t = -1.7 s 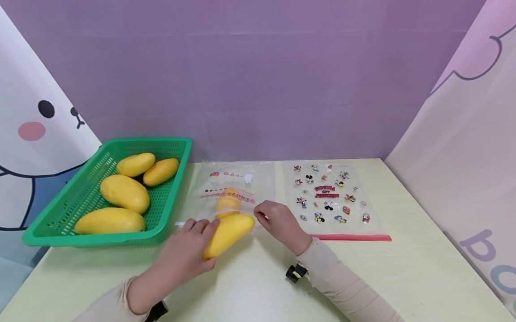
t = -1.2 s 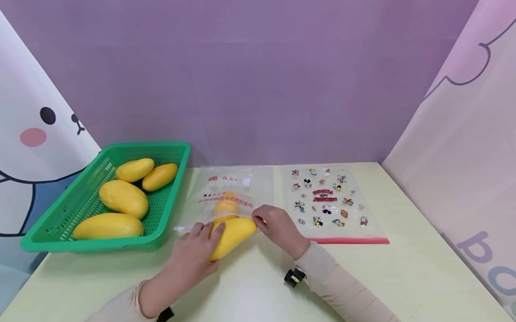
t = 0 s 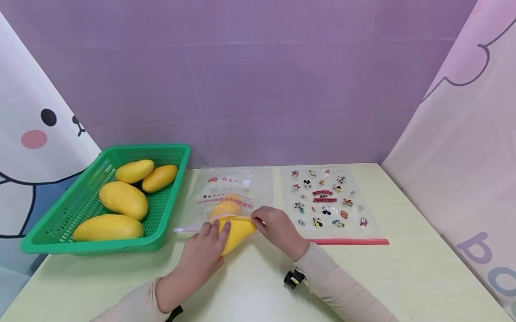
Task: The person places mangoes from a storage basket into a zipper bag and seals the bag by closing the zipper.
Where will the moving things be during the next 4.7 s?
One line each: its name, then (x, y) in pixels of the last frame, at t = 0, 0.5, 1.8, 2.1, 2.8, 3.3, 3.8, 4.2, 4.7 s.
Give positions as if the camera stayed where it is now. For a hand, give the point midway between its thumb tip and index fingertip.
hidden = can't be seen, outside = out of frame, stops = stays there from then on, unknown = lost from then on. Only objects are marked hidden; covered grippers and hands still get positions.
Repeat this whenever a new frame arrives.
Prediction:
tapered yellow mango: (232, 233) (233, 231) (234, 225) (234, 224) (237, 220) (237, 217) (238, 213) stops
small orange-yellow mango: (232, 201) (232, 201) (226, 202) (224, 202) (220, 200) stops
slender yellow mango: (225, 212) (224, 211) (222, 210) (223, 209) (231, 207) (238, 205) (245, 201) stops
left hand: (224, 241) (225, 239) (224, 224) (225, 223) (229, 215) (233, 214) (233, 209) (232, 209) (236, 211)

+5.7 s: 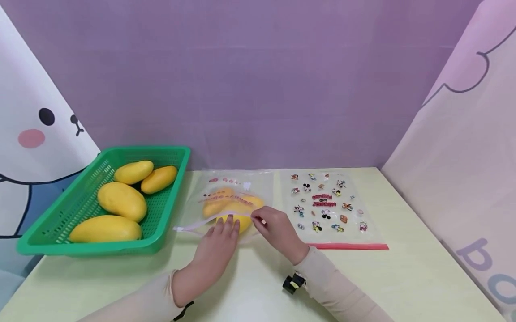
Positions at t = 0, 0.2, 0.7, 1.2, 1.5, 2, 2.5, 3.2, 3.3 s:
oval yellow mango: (134, 173) (134, 173) (134, 173) (134, 173) (134, 173) (134, 173) (139, 170) (145, 167) hidden
left hand: (230, 234) (226, 239) (222, 236) (200, 208) (185, 195) (167, 182) (160, 175) (153, 166) unknown

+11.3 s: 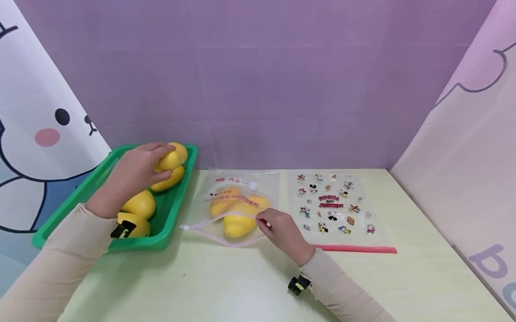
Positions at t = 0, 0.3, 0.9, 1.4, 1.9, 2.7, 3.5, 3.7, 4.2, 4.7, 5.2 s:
oval yellow mango: (171, 157) (177, 159) (185, 163) (196, 170) (204, 181) (224, 202) (231, 224) (233, 230) (232, 241) (234, 245) (235, 247)
left hand: (172, 162) (178, 163) (186, 168) (196, 179) (203, 191) (220, 219) (225, 244) (222, 252) (220, 263) (221, 267) (225, 268)

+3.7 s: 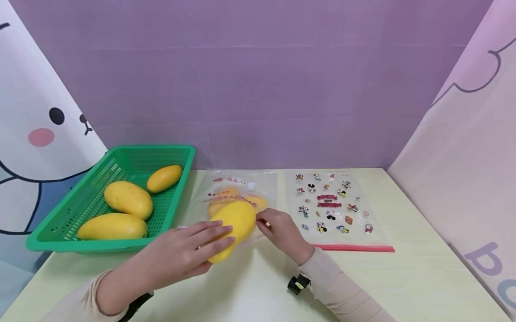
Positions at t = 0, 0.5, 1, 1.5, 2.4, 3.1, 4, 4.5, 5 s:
tapered yellow mango: (239, 221) (239, 221) (239, 221) (239, 221) (236, 209) (235, 204) (239, 198) (241, 198) (243, 196)
oval yellow mango: (232, 230) (232, 241) (233, 245) (234, 247) (233, 243) (234, 234) (239, 227) (242, 223) (244, 221)
small orange-yellow mango: (223, 199) (223, 199) (223, 199) (223, 199) (218, 196) (216, 191) stops
slender yellow mango: (256, 202) (256, 202) (256, 202) (256, 202) (253, 200) (252, 195) (252, 189) (252, 186) (252, 183)
left hand: (221, 252) (219, 263) (221, 267) (224, 269) (224, 259) (228, 249) (233, 238) (235, 233) (237, 228)

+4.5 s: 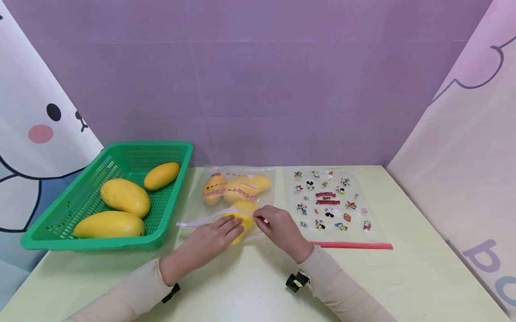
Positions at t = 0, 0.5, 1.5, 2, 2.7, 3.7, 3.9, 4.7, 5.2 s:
tapered yellow mango: (239, 197) (241, 196) (247, 195) (248, 194) (250, 193) stops
oval yellow mango: (240, 222) (242, 220) (246, 218) (246, 218) stops
slender yellow mango: (251, 184) (250, 181) (251, 177) (250, 175) stops
left hand: (233, 231) (235, 227) (242, 224) (243, 223) (246, 219) (245, 217) (244, 218) (236, 246) (215, 237)

